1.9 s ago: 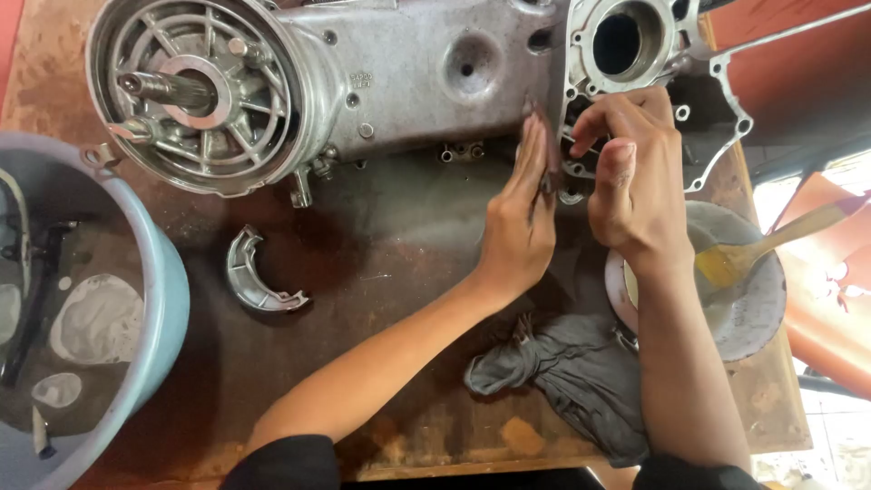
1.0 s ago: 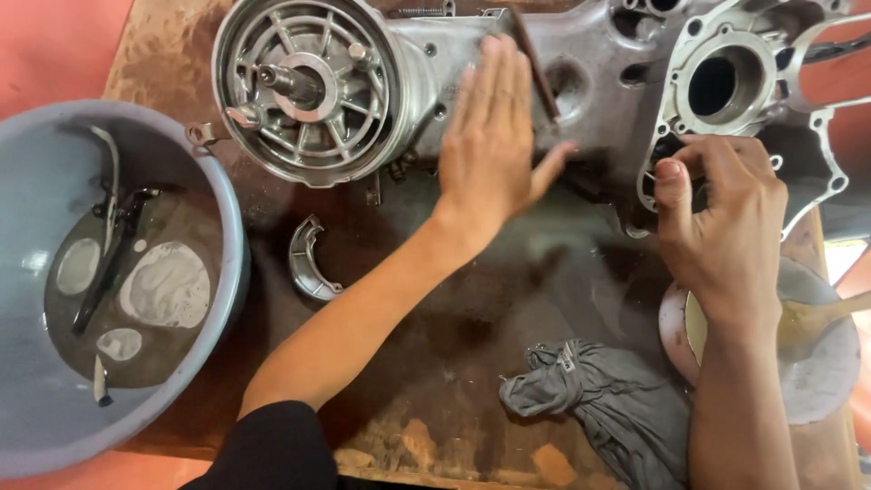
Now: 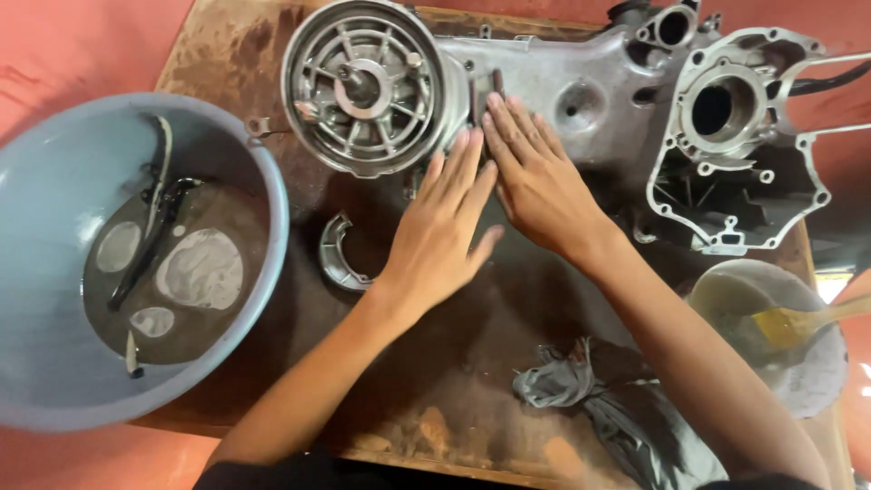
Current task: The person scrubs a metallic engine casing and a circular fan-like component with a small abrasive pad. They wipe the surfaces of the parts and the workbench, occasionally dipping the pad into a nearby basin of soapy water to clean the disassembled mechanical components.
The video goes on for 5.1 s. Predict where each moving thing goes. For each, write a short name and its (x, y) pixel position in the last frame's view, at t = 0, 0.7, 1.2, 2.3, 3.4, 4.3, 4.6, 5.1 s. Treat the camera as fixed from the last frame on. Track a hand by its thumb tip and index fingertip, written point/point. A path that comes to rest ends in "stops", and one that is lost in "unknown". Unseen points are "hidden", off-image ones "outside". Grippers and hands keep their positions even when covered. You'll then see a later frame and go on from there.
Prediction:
folded grey-brown abrasive pad: (485, 109) (507, 77) (522, 56) (451, 69) (441, 124) (452, 106) (455, 102) (458, 98)
left hand: (496, 229)/(485, 150) (404, 279)/(400, 259) (387, 278)/(382, 270) (402, 297)/(399, 288) (410, 301)/(408, 292) (416, 299)/(413, 289) stops
right hand: (499, 171)/(492, 118) (464, 98)/(454, 48) (497, 127)/(504, 75) (449, 149)/(443, 79) (418, 209)/(451, 113) (423, 63)/(420, 43) (421, 220)/(462, 138) (412, 225)/(464, 107)

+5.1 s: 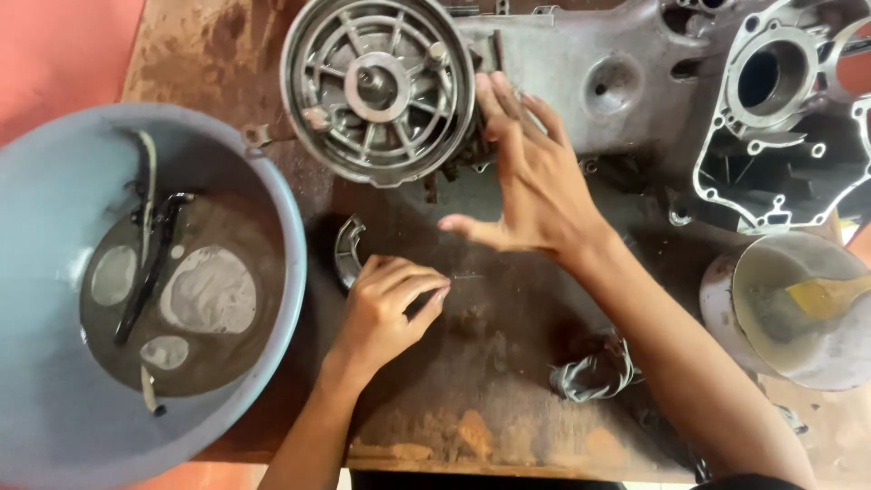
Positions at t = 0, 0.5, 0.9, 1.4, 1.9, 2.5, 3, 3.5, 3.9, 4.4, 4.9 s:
folded grey-brown abrasive pad: (490, 71) (479, 48) (481, 45) (493, 57) (459, 173) (416, 226) (419, 241) (405, 212) (406, 220) stops
left hand: (445, 292)/(444, 284) (453, 305)/(452, 297) (464, 286)/(461, 281) (426, 239)/(422, 221) (414, 249)/(400, 212) (387, 237)/(383, 229) (401, 251)/(390, 240) (385, 238)/(366, 230) (384, 241)/(370, 236) (381, 244)/(368, 237) (404, 249)/(389, 215)
right hand: (442, 226)/(495, 79) (434, 184)/(488, 66) (441, 167)/(480, 70) (449, 175)/(487, 123) (391, 277)/(412, 238) (433, 221)/(453, 208) (446, 227)/(455, 224) (431, 194)/(451, 194) (420, 207)/(435, 214) (420, 204)/(442, 221) (419, 212)/(442, 214)

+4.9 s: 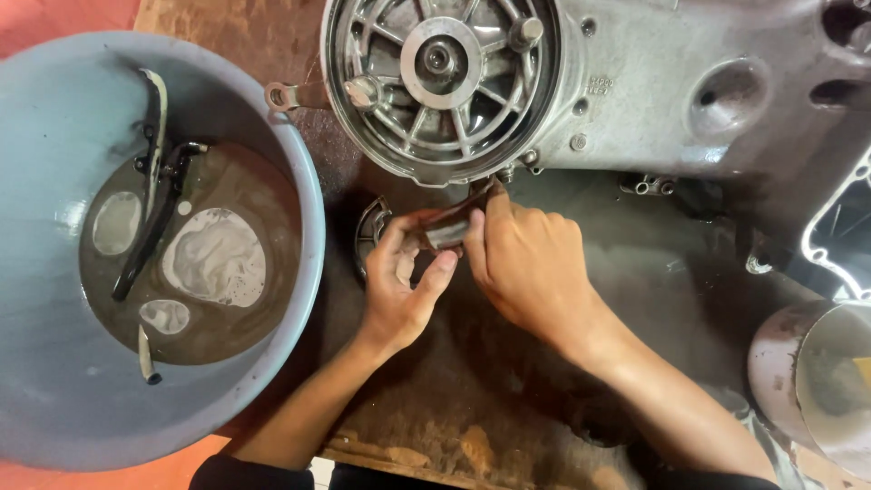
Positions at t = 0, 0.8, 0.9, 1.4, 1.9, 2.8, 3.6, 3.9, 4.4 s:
folded grey-brown abrasive pad: (450, 225) (477, 215) (474, 207) (476, 211) (481, 201) (488, 208) (481, 200) (472, 205) (481, 196)
left hand: (450, 257)/(436, 214) (472, 227)/(458, 228) (469, 205)/(462, 205) (441, 185)/(441, 175) (448, 185)/(449, 190) (450, 186)/(452, 186) (445, 181)/(447, 181) (437, 179)/(435, 178) (448, 188)/(445, 183)
right hand: (473, 217)/(498, 220) (491, 194)/(474, 203) (493, 195)/(471, 203) (495, 214)/(510, 239) (503, 187)/(528, 199) (513, 194)/(531, 216) (507, 186)/(531, 208) (497, 197)/(524, 217) (508, 193)/(528, 214)

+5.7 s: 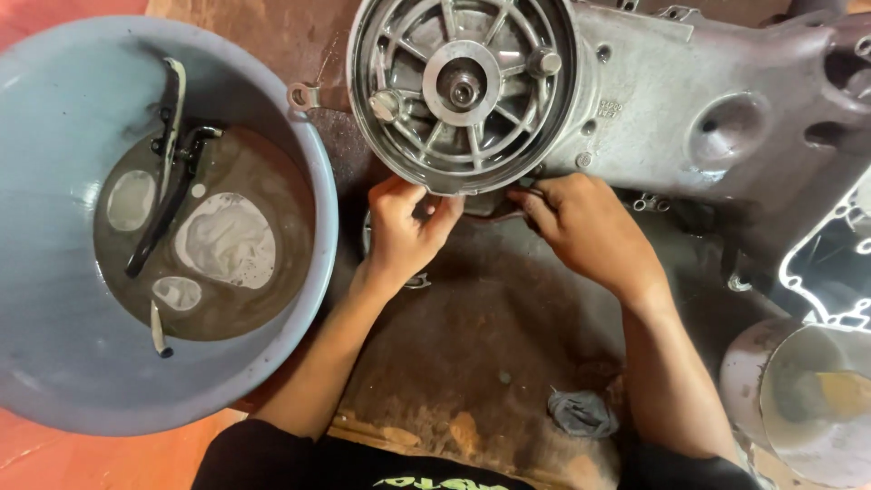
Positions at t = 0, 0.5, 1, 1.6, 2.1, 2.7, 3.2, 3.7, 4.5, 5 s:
folded grey-brown abrasive pad: (491, 206) (488, 213) (490, 208) (492, 209) (485, 207) (480, 209) (482, 204) (494, 214) (466, 208) (485, 209)
left hand: (459, 190)/(456, 180) (454, 184)/(456, 174) (455, 185)/(453, 177) (457, 191)/(456, 180) (455, 191)/(454, 180) (451, 187)/(448, 176) (450, 182)/(445, 171) (453, 189)/(440, 193) (437, 202)/(435, 183) (470, 202)/(465, 182)
right hand: (513, 200)/(523, 208) (510, 209)/(525, 220) (514, 209)/(534, 227) (518, 209)/(532, 217) (514, 207)/(532, 220) (512, 201)/(532, 229) (516, 202)/(539, 224) (539, 209)/(570, 235) (617, 91)/(661, 69) (559, 117)/(648, 60)

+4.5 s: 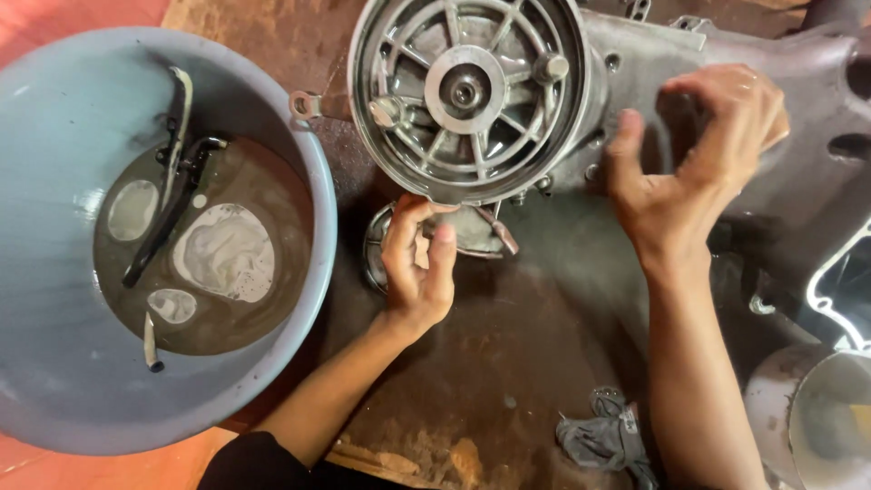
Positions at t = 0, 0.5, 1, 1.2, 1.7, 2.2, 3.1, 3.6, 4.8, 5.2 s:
folded grey-brown abrasive pad: (476, 231) (495, 233) (499, 231) (497, 233) (495, 257) (509, 234) (526, 243) (524, 246) (541, 236) (545, 234)
left hand: (447, 225)/(445, 206) (480, 225)/(475, 206) (513, 262)/(496, 204) (492, 247)/(492, 202) (465, 238)/(478, 224) (483, 241)/(482, 206) (492, 239)/(507, 206) (491, 245)/(504, 211) (510, 242)/(514, 202) (516, 251)/(516, 209)
right hand: (631, 117)/(676, 95) (571, 142)/(663, 86) (573, 150)/(665, 90) (572, 146)/(661, 96) (579, 142)/(653, 103) (598, 132)/(643, 109) (613, 130)/(655, 110) (611, 132)/(655, 107) (614, 144)/(650, 113) (610, 139)/(658, 112)

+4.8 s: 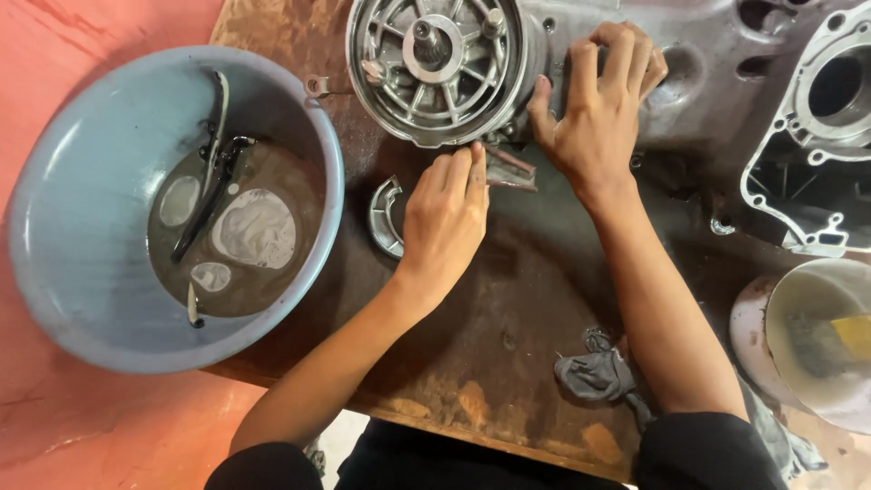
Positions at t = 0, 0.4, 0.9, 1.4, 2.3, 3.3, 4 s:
folded grey-brown abrasive pad: (504, 169) (507, 166) (505, 173) (500, 176) (508, 162) (473, 135) (463, 146)
left hand: (480, 178)/(478, 140) (486, 185)/(480, 145) (481, 187)/(481, 146) (478, 192)/(481, 145) (484, 177)/(481, 143) (452, 144)/(446, 118) (451, 157)/(439, 132)

